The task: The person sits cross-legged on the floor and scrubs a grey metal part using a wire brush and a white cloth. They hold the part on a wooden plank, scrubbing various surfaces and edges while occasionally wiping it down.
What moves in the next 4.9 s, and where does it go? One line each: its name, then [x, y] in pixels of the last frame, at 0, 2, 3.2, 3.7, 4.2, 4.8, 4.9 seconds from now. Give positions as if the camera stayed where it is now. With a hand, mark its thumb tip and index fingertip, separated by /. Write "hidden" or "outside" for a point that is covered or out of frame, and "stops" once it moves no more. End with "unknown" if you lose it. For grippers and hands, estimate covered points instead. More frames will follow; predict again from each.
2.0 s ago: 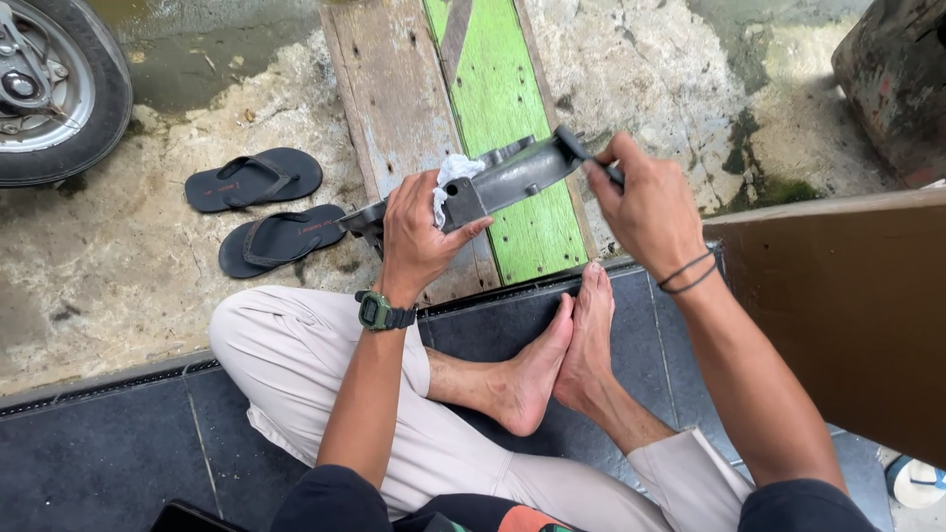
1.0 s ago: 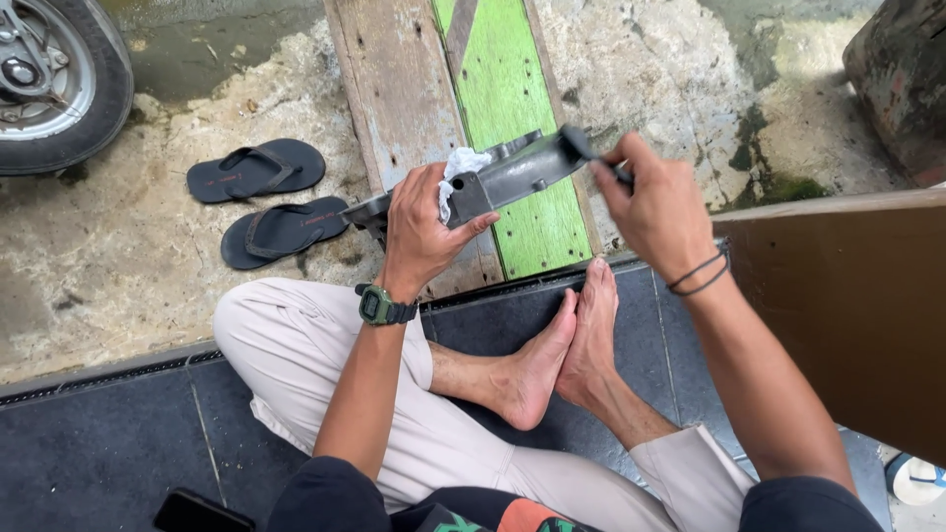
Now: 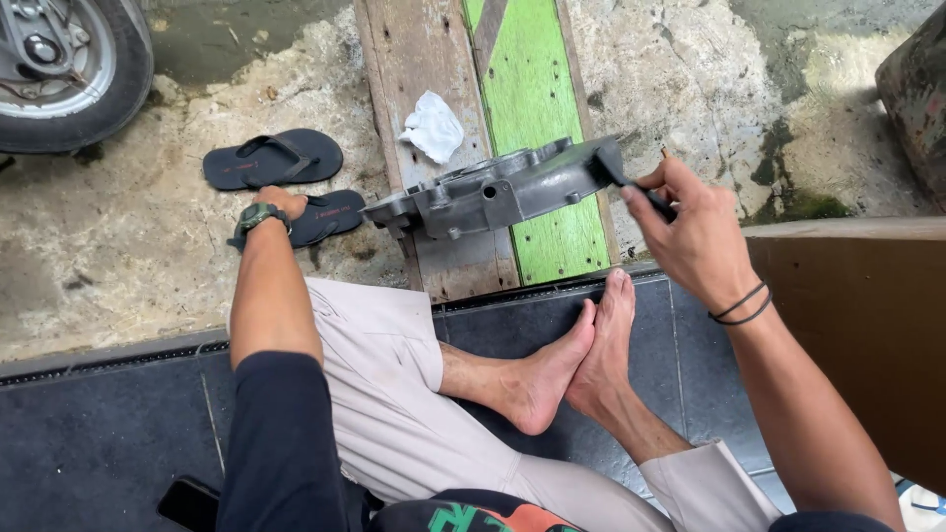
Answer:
black wire brush: [641, 191] hidden hidden outside [638, 214] [638, 203] [636, 202]
black flip-flop: [306, 220] [944, 117] [774, 219] stops
right hand: [634, 192]/[644, 193] [845, 111]/[878, 110] [771, 259]/[776, 237] outside [634, 215]/[637, 215] [632, 198]/[637, 200] [627, 200]/[631, 203]

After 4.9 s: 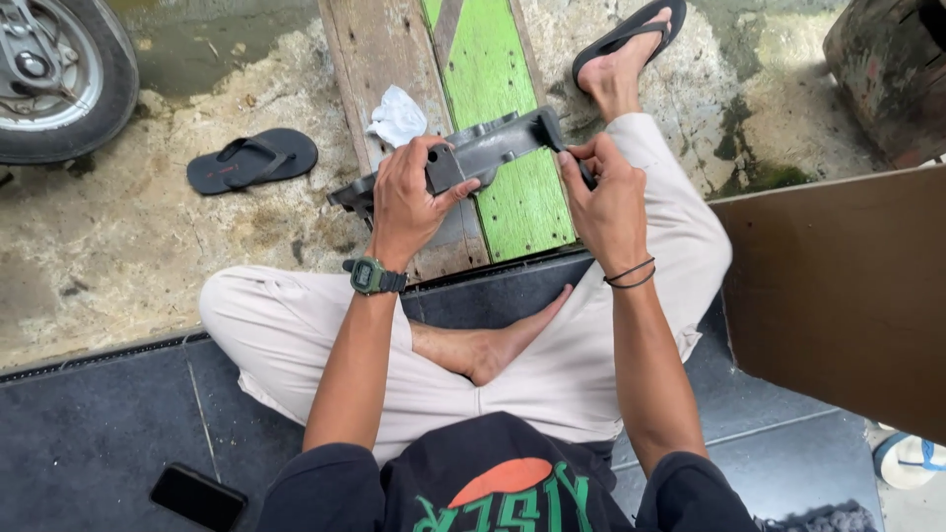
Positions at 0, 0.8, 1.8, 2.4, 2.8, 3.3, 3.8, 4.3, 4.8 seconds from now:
black wire brush: [575, 161] [577, 149] [568, 165] [572, 161] [548, 174] [579, 153] [564, 170] [573, 160] [574, 153]
right hand: [566, 160]/[571, 163] [568, 152]/[577, 153] [558, 161]/[562, 162] [563, 160]/[569, 159] [546, 168]/[555, 165] [570, 153]/[573, 154] [552, 165]/[561, 165] [562, 160]/[566, 162] [558, 155]/[564, 156]

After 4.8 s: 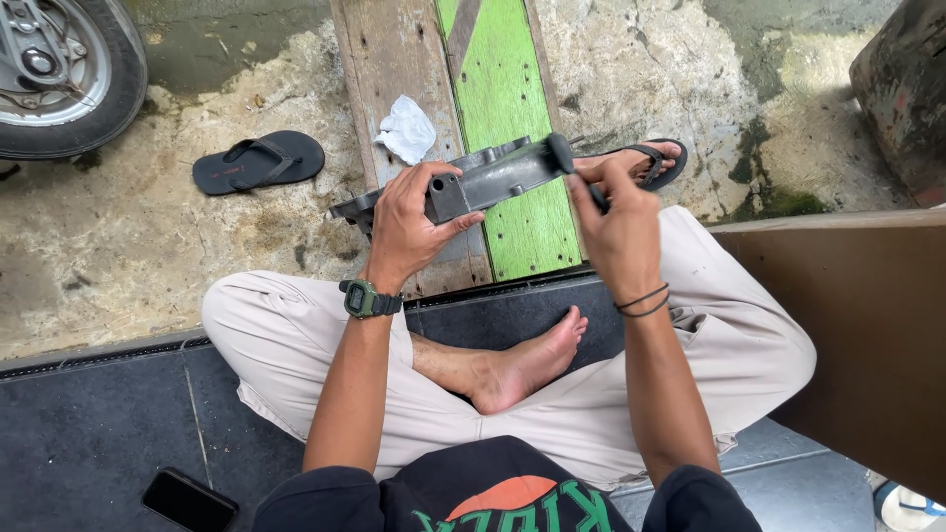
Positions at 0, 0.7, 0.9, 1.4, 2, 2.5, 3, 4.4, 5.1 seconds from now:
black wire brush: [584, 185] [587, 187] [578, 194] [562, 207] [558, 196] [586, 189] [584, 175] [583, 142] [565, 140]
right hand: [566, 186]/[573, 187] [573, 188]/[580, 188] [561, 196]/[569, 196] [557, 198]/[565, 194] [553, 195]/[561, 190] [572, 184]/[575, 183] [564, 184]/[574, 182] [559, 152]/[559, 152] [528, 166]/[534, 165]

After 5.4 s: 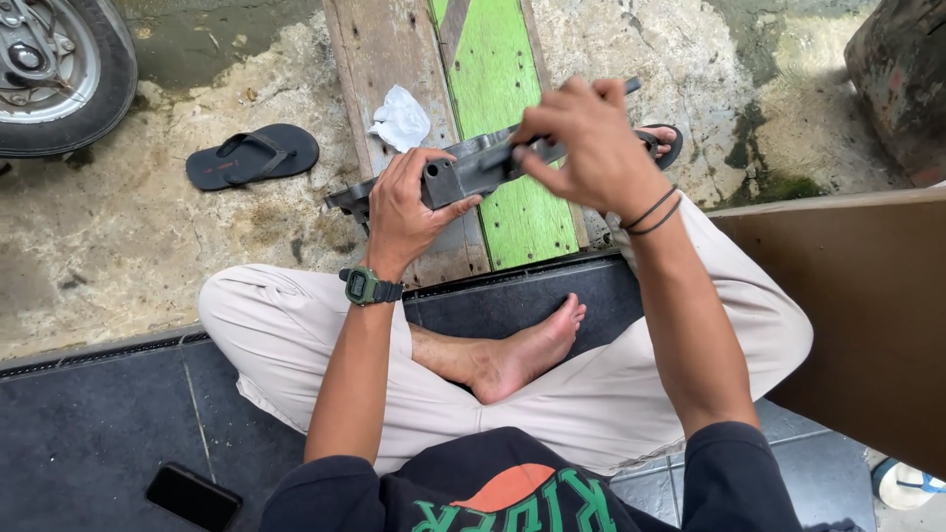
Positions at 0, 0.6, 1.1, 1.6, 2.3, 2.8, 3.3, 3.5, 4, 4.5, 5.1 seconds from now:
black wire brush: [557, 129] [559, 128] [530, 172] [526, 173] [532, 171] [524, 172] [512, 166] [557, 137] [551, 140] [567, 129] [576, 141]
left hand: [481, 202]/[450, 165] [484, 194]/[449, 162] [487, 188]/[448, 160] [490, 182]/[450, 157] [482, 181]/[450, 156] [485, 181]/[450, 156] [483, 181]/[448, 157] [482, 183]/[449, 159] [492, 182]/[444, 157] [494, 181]/[445, 155] [487, 183]/[448, 156]
right hand: [515, 162]/[523, 159] [506, 163]/[517, 155] [512, 175]/[526, 176] [511, 175]/[525, 176] [513, 177]/[526, 174] [509, 176]/[521, 175] [510, 165]/[521, 164] [521, 149]/[529, 154] [509, 133]/[529, 142] [520, 130]/[538, 132] [556, 143]/[561, 141]

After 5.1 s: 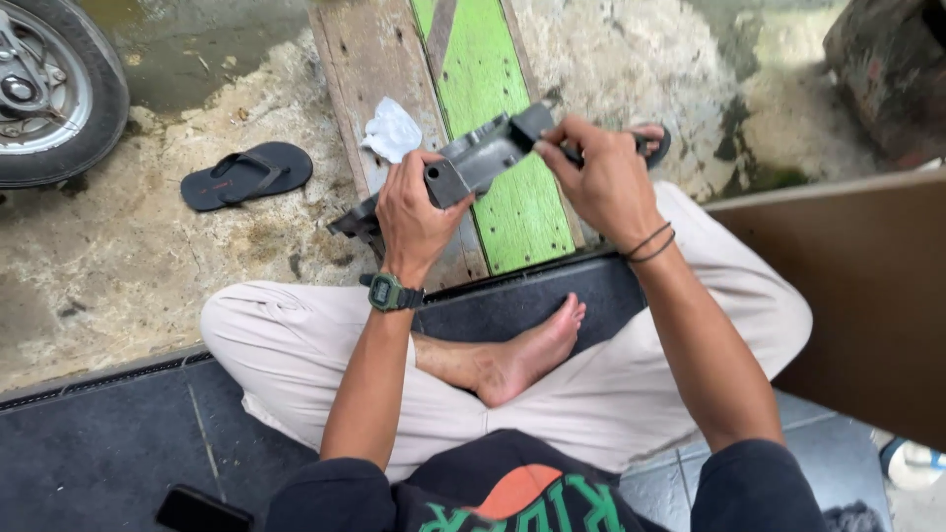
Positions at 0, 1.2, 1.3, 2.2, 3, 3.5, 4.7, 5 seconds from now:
black wire brush: [565, 148] [583, 161] [576, 152] [551, 170] [576, 174] [580, 165] [606, 143] [605, 140]
right hand: [545, 151]/[551, 148] [566, 155]/[568, 156] [559, 155]/[564, 153] [536, 164]/[549, 166] [554, 165]/[563, 168] [555, 164]/[561, 166] [583, 132]/[584, 120] [569, 130]/[576, 112]

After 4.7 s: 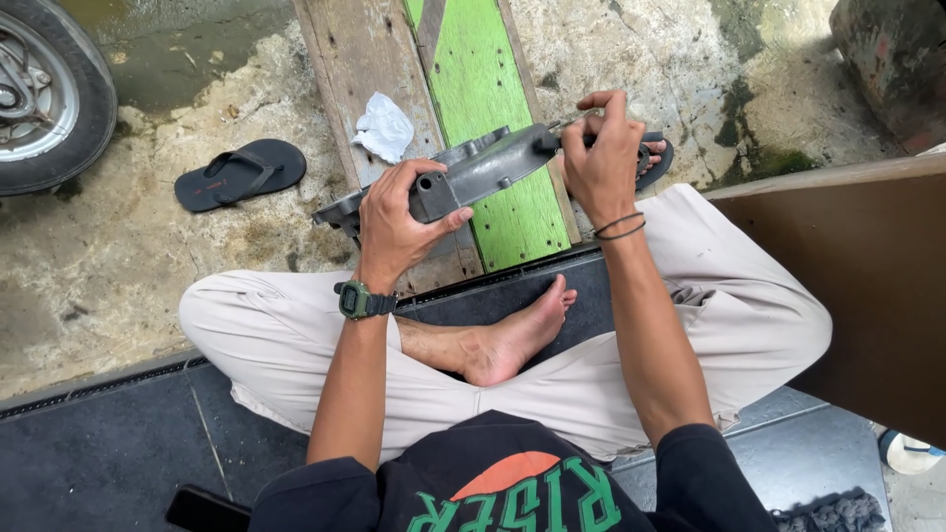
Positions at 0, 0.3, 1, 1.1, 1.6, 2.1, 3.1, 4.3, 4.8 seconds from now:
black wire brush: [596, 139] [595, 136] [569, 147] [567, 149] [580, 144] [583, 139] [582, 173] [540, 193] [576, 172]
left hand: [471, 211]/[443, 174] [470, 210]/[441, 175] [471, 213]/[438, 176] [471, 213]/[439, 176] [471, 213]/[439, 176] [472, 214]/[440, 176] [456, 218]/[425, 168] [473, 213]/[436, 174] [458, 220]/[429, 164]
right hand: [572, 129]/[573, 116] [557, 126]/[564, 108] [545, 141]/[548, 119] [535, 141]/[540, 121] [556, 136]/[559, 117] [557, 135]/[560, 115] [577, 165]/[575, 153] [539, 189]/[542, 181] [559, 167]/[563, 165]

